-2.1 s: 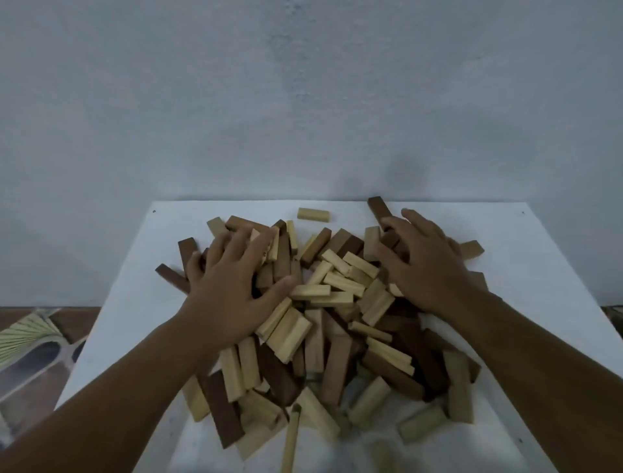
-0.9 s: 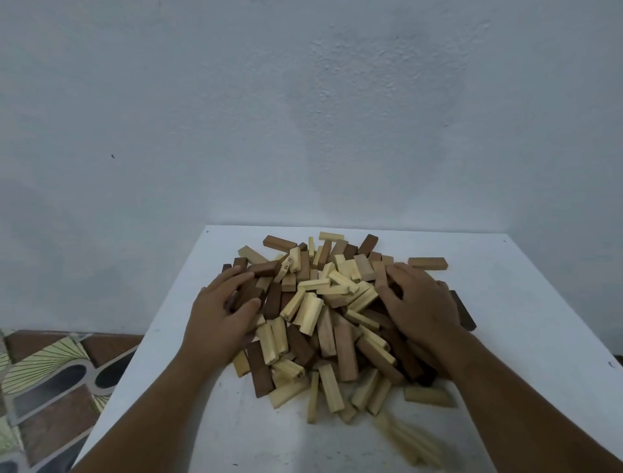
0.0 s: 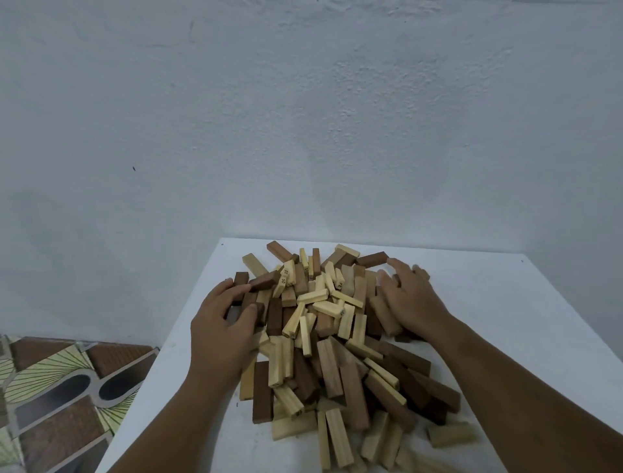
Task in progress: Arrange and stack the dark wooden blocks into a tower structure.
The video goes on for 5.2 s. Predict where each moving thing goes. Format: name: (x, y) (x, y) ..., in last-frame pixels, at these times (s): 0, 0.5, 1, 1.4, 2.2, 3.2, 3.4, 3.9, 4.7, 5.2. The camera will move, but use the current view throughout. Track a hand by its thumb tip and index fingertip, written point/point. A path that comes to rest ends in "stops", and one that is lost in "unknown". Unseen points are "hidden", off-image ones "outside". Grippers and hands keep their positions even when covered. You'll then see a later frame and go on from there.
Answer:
pile of light and dark wooden blocks: (326, 346) (324, 344) (330, 344) (304, 328) stops
light brown wooden block: hidden hidden (402, 321) (407, 320) (480, 335) (473, 319) (473, 319) (475, 326) stops
dark brown wooden block: hidden hidden (416, 322) (415, 319) (493, 337) (485, 322) stops
dark brown wooden block: hidden hidden hidden (430, 319) (505, 339) (501, 323) (501, 324) stops
tan wooden block: hidden hidden (432, 390) (432, 390) (432, 390) (432, 390) (432, 390) (432, 390) (452, 387) (502, 390)
dark reddish-brown wooden block: (372, 259) (365, 261) (359, 262) stops
left hand: (253, 306)/(252, 284) (246, 306)/(250, 288) (262, 302)/(271, 284) (415, 337)/(414, 327) (491, 356)/(489, 350) (487, 333)/(495, 329) (486, 336)/(493, 332) (464, 329)/(473, 317) (416, 389)/(437, 376) (412, 381)/(433, 391)
right hand: (382, 272)/(383, 261) (340, 256)/(335, 252) (411, 292)/(397, 284) (425, 342)/(411, 315) (509, 357)/(495, 335) (507, 348)/(490, 334) (505, 347)/(493, 335) (506, 348)/(502, 330) (480, 415)/(472, 400) (530, 418)/(526, 417)

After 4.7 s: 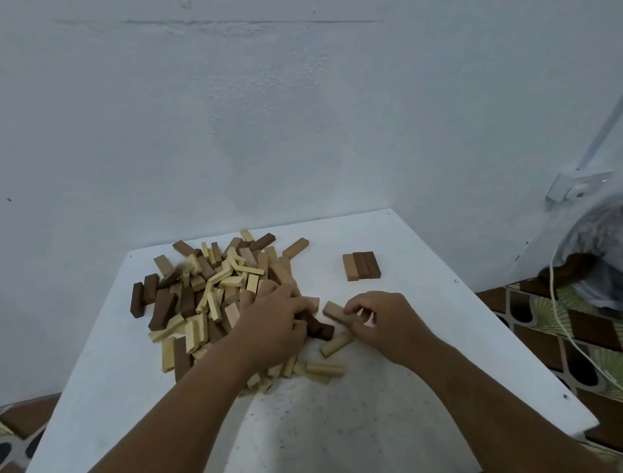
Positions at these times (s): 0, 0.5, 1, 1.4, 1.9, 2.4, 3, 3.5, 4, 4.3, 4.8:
tan wooden block: (337, 313) (374, 305) (374, 305) (377, 308) (373, 304) (367, 305) (366, 306) (366, 305) (366, 298) (364, 262) (362, 251)
dark brown wooden block: (320, 331) (319, 325) (362, 319) (360, 316) (367, 313) (364, 315) (366, 317) (366, 316) (367, 308) (365, 271) (363, 258)
dark brown wooden block: hidden hidden hidden (323, 328) (354, 320) (357, 327) (363, 329) (363, 328) (366, 320) (366, 281) (364, 266)
left hand: (302, 317)/(318, 305) (302, 315)/(314, 315) (356, 304)/(369, 290) (335, 330)/(326, 323) (356, 322)/(361, 306) (352, 323)/(351, 308) (347, 328)/(350, 316) (343, 329)/(347, 320) (349, 325)/(351, 310) (349, 288)/(348, 267) (354, 272)/(349, 252)
right hand: (351, 322)/(344, 314) (385, 315)/(383, 315) (390, 312)/(384, 310) (375, 320)/(382, 312) (383, 314)/(381, 314) (371, 327)/(371, 312) (374, 337)/(369, 307) (370, 337)/(369, 307) (380, 333)/(373, 303) (382, 290)/(381, 263) (379, 273)/(377, 250)

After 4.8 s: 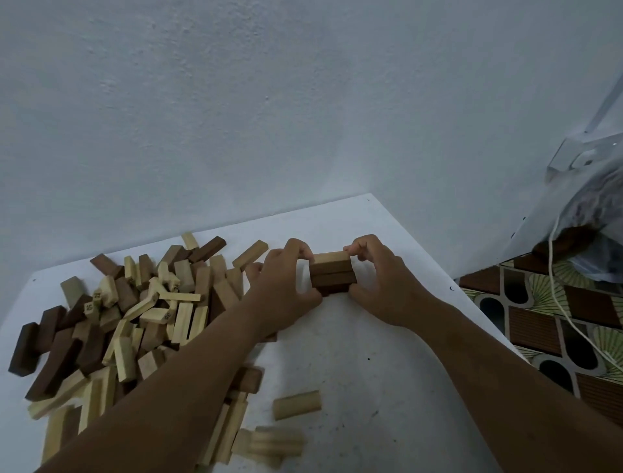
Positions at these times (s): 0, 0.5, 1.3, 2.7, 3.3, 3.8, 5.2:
left hand: (319, 290)/(312, 262) (324, 294)/(313, 248) (325, 290)/(308, 237) (319, 281)/(304, 255) (317, 281)/(307, 256) (281, 279)/(286, 259) (155, 365)/(159, 342)
right hand: (352, 287)/(349, 256) (353, 287)/(351, 258) (352, 286)/(351, 255) (343, 280)/(348, 244) (343, 281)/(349, 244) (345, 267)/(347, 243) (228, 393)/(216, 379)

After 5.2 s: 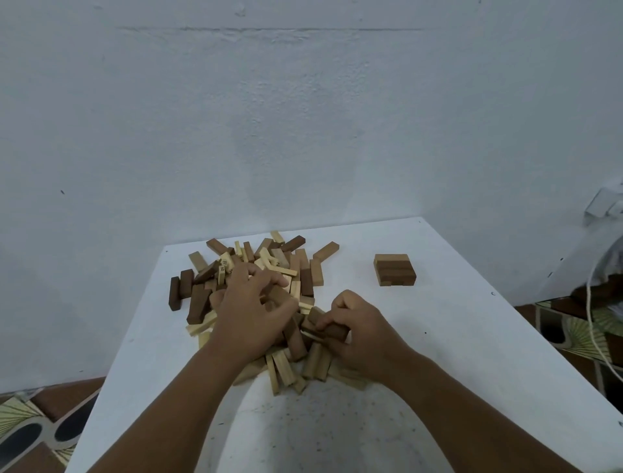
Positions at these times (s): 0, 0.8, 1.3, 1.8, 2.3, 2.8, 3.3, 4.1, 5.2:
medium brown wooden block: (280, 296) (386, 328) (389, 328) (387, 325) (387, 320) (386, 267) (383, 262) stops
medium brown wooden block: hidden (403, 326) (402, 325) (400, 327) (400, 321) (398, 267) (394, 261) stops
medium brown wooden block: (327, 324) (428, 318) (417, 322) (415, 324) (415, 320) (411, 266) (406, 261) stops
left hand: (293, 298)/(291, 287) (399, 326)/(403, 308) (407, 340)/(390, 314) (404, 344)/(400, 294) (399, 340)/(396, 290) (399, 285)/(397, 238) (397, 272)/(393, 232) (380, 262)/(376, 225) (300, 238)/(286, 237)
right hand: (323, 338)/(315, 326) (422, 321)/(420, 318) (423, 335)/(418, 321) (413, 349)/(404, 307) (412, 341)/(410, 306) (406, 286)/(405, 250) (404, 276)/(399, 244) (393, 274)/(388, 234) (328, 245)/(319, 237)

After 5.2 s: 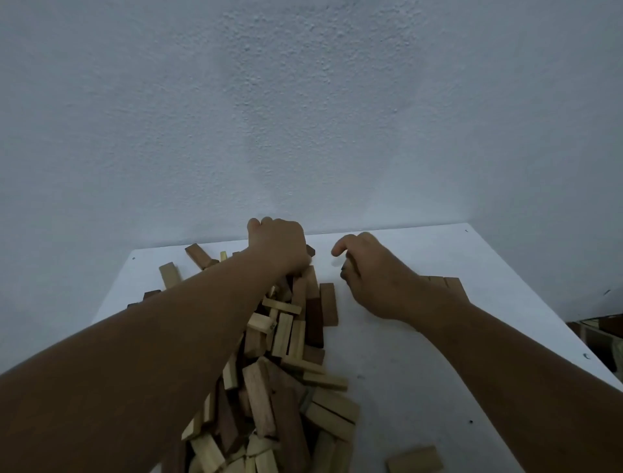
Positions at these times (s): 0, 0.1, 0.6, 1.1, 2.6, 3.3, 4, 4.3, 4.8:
light brown wooden block: (346, 272) (347, 277) (363, 301) (515, 427) outside (504, 456) (495, 449) (495, 448) (496, 380)
medium brown wooden block: (329, 304) (329, 304) (339, 308) (473, 430) outside outside outside outside (501, 404)
dark reddish-brown wooden block: (309, 251) (309, 252) (307, 232) (429, 391) outside outside outside outside (511, 436)
left hand: (309, 249)/(289, 249) (309, 248)/(292, 249) (314, 229)/(309, 235) (448, 382)/(427, 353) (490, 465)/(507, 439) outside outside/(479, 471) outside/(479, 469) (494, 459)/(476, 394)
right hand: (346, 266)/(335, 254) (332, 287)/(322, 264) (338, 337)/(331, 282) outside/(467, 405) outside outside/(516, 462) outside outside (549, 460)/(552, 409)

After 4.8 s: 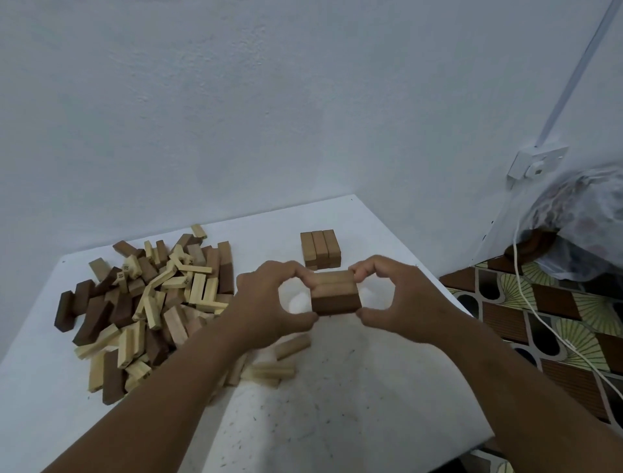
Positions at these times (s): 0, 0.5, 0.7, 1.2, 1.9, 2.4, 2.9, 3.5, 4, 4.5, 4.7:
light brown wooden block: (333, 278) (317, 222) (318, 227) stops
medium brown wooden block: (334, 290) (319, 229) (319, 234) stops
dark reddish-brown wooden block: (336, 304) (320, 239) (321, 242) stops
pale grayish-brown wooden block: hidden hidden hidden hidden hidden hidden hidden (164, 229) (161, 235) (287, 290) (318, 309)
light brown wooden block: (225, 254) (225, 254) (225, 254) (225, 254) (225, 254) (225, 254) (219, 250) (226, 252) (226, 238) (332, 309) (342, 320)
left hand: (321, 316)/(315, 285) (307, 246)/(299, 219) (308, 249)/(298, 223) (309, 253)/(296, 222) (283, 247)/(276, 211) (176, 251)/(186, 246) (197, 244)/(198, 251) (154, 204)/(160, 205) (160, 228)/(159, 215) (291, 293)/(292, 262) (322, 305)/(319, 276)
right hand: (357, 312)/(357, 283) (339, 246)/(335, 222) (339, 247)/(336, 226) (338, 250)/(334, 226) (320, 240)/(319, 214) (236, 253)/(228, 240) (217, 254)/(212, 260) (219, 245)/(223, 236) (220, 233)/(226, 233) (326, 300)/(339, 304) (336, 303)/(347, 298)

